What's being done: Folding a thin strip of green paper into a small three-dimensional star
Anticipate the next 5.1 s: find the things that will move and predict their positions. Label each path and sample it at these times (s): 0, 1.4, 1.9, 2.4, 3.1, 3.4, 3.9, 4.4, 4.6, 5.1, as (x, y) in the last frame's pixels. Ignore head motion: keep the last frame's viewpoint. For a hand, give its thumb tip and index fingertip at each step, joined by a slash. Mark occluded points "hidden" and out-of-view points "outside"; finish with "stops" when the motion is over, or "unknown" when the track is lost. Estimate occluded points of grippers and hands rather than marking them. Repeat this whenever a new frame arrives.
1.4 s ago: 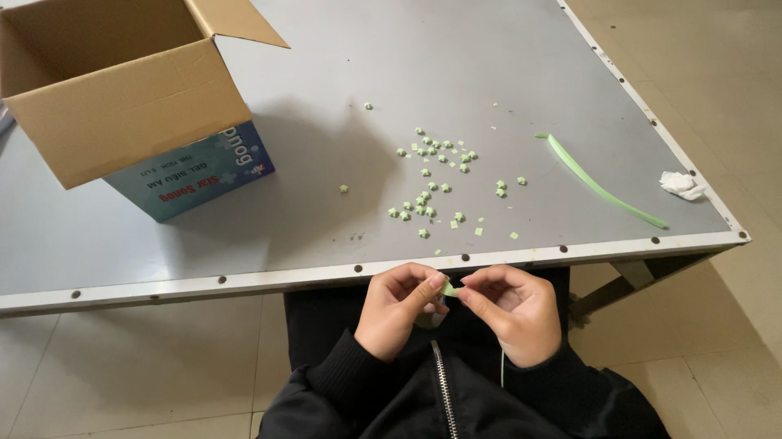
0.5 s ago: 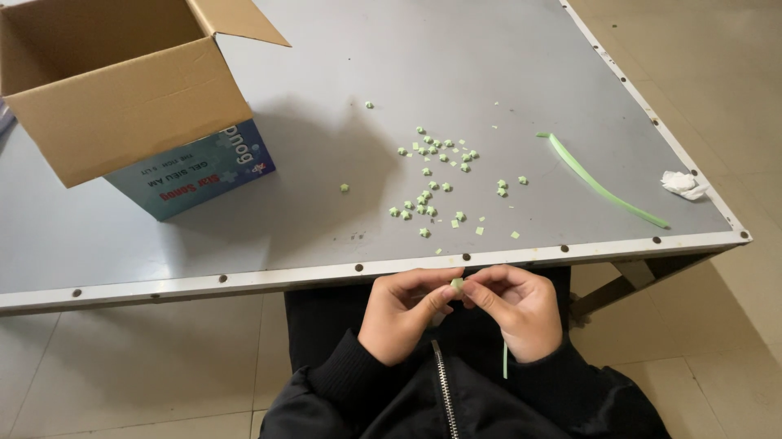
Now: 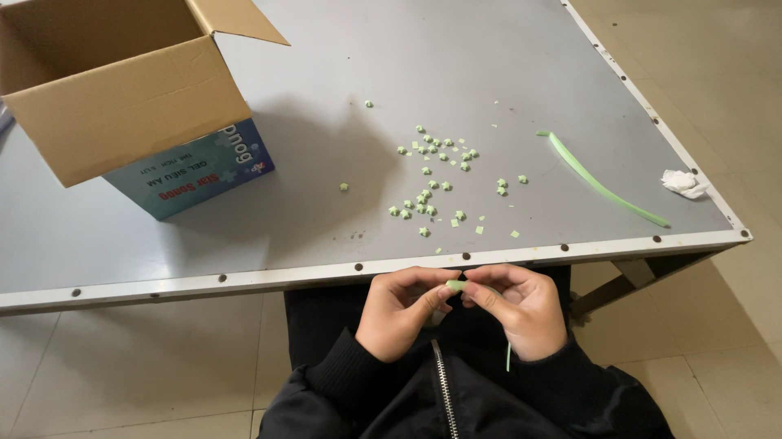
green paper strip folded into a star: (455, 285) (462, 294) (456, 291) (460, 302) (456, 291) (457, 295) (454, 287) (453, 292) (452, 295) (453, 287)
left hand: (451, 288)/(456, 276) (455, 297)/(467, 285) (451, 285)/(458, 284) (456, 296)/(459, 297) (452, 288)/(458, 284) (453, 293)/(462, 276) (448, 281)/(457, 283) (446, 285)/(454, 278) (450, 288)/(458, 294) (447, 282)/(454, 278)

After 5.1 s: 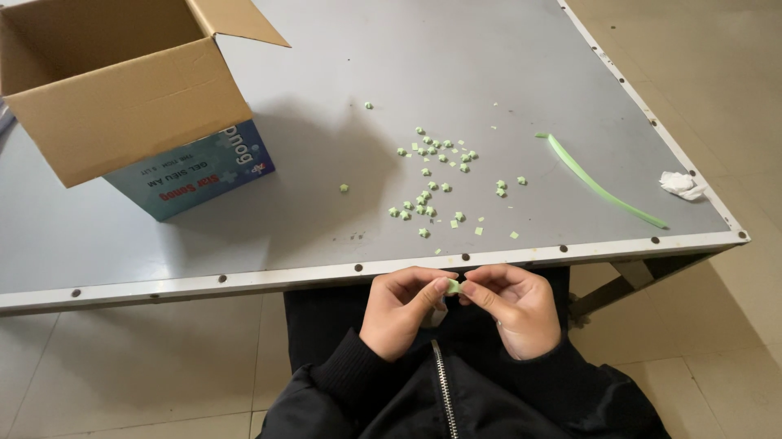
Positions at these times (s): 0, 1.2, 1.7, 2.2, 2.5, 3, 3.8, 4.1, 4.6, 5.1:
green paper strip folded into a star: (453, 287) (455, 298) (454, 287) (449, 286) (451, 287) (463, 287) (463, 299) (462, 289) stops
left hand: (447, 282)/(454, 278) (453, 289)/(463, 289) (447, 280)/(460, 283) (442, 276)/(454, 280) (446, 278)/(455, 279) (459, 289)/(466, 276) (462, 296)/(475, 292) (460, 291)/(474, 285) (446, 273)/(457, 276) (454, 283)/(466, 283)

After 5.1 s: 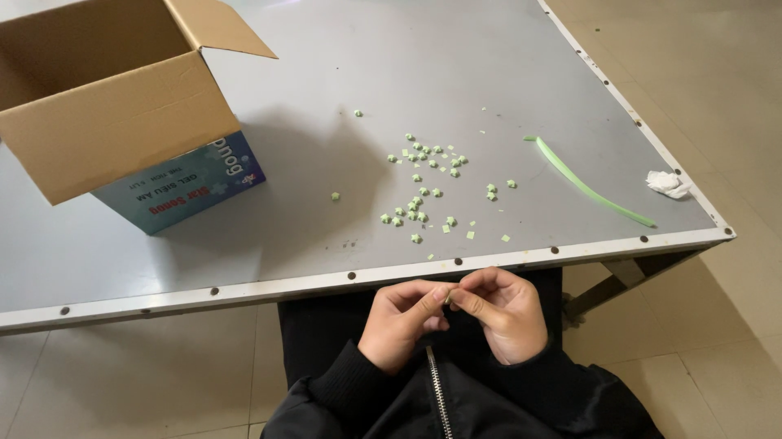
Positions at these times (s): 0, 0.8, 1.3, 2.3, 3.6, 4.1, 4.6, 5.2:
left hand: (445, 291)/(457, 291) (442, 286)/(446, 285) (442, 289)/(445, 280) (440, 289)/(438, 290) (431, 296)/(440, 300) (434, 304)/(425, 306) (431, 304)/(423, 305) (432, 311)/(420, 310)
right hand: (454, 295)/(462, 289) (446, 304)/(450, 278) (443, 303)/(451, 291) (447, 297)/(451, 285) (451, 295)/(451, 289) (449, 297)/(447, 290) (448, 299)/(445, 291) (446, 303)/(442, 297)

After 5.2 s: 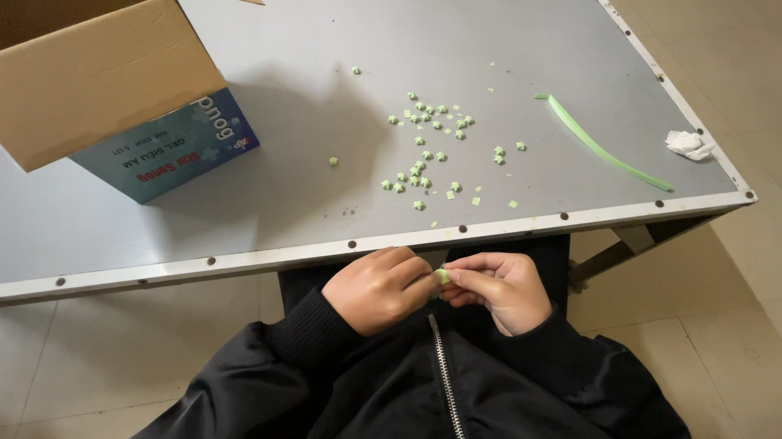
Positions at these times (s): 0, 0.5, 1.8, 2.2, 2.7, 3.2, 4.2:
left hand: (436, 285)/(423, 284) (436, 282)/(437, 268) (438, 283)/(434, 276) (430, 271)/(436, 282) (435, 280)/(433, 286) (441, 278)/(437, 287) (439, 285)/(430, 290)
right hand: (450, 275)/(446, 269) (448, 277)/(446, 267) (437, 291)/(438, 274) (441, 289)/(443, 270) (438, 291)/(439, 275) (439, 290)/(443, 274) (451, 285)/(447, 289)

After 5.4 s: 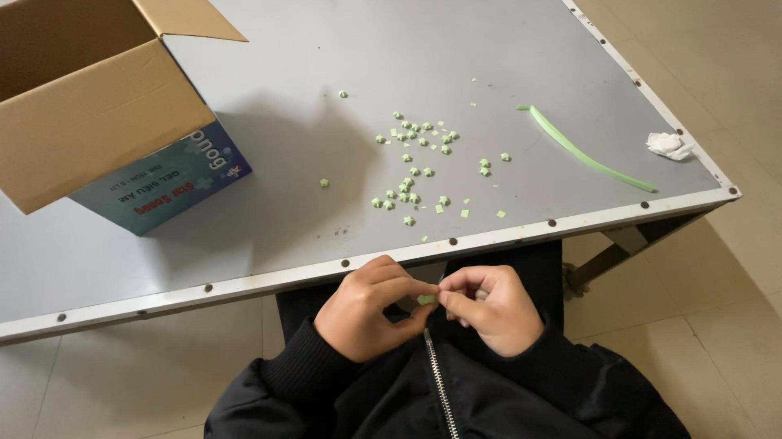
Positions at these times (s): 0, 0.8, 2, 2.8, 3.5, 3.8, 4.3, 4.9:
green paper strip folded into a star: (426, 299) (426, 299) (431, 293) (422, 267) (431, 274) (429, 278) stops
left hand: (431, 301)/(437, 294) (433, 304)/(437, 292) (430, 297)/(428, 293) (416, 267)/(422, 268) (421, 273)/(432, 278) (420, 281)/(418, 277) (407, 280)/(411, 284) (408, 279)/(410, 284)
right hand: (438, 293)/(437, 297) (438, 295)/(433, 300) (437, 292)/(433, 302) (445, 269)/(448, 232) (431, 276)/(431, 264) (426, 285)/(427, 271) stops

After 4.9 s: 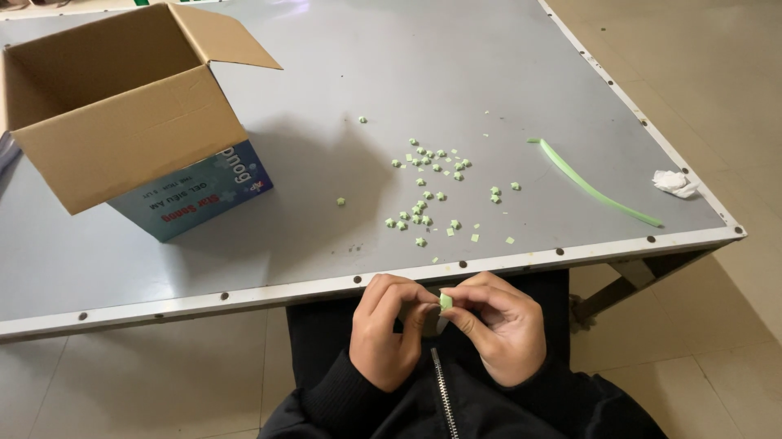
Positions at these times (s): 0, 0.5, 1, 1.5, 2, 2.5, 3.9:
green paper strip folded into a star: (446, 302) (449, 315) (455, 316) (455, 312) (451, 317) (457, 322) (453, 324)
left hand: (427, 297)/(429, 302) (430, 303)/(433, 311) (440, 312)/(441, 314) (441, 309)/(441, 310) (436, 313)/(436, 314) (443, 320)/(443, 319) (441, 327)/(441, 326)
right hand: (441, 308)/(442, 294) (446, 327)/(439, 302) (445, 329)/(452, 312) (444, 323)/(450, 306) (452, 331)/(445, 303) (449, 335)/(458, 322) (453, 339)/(452, 320)

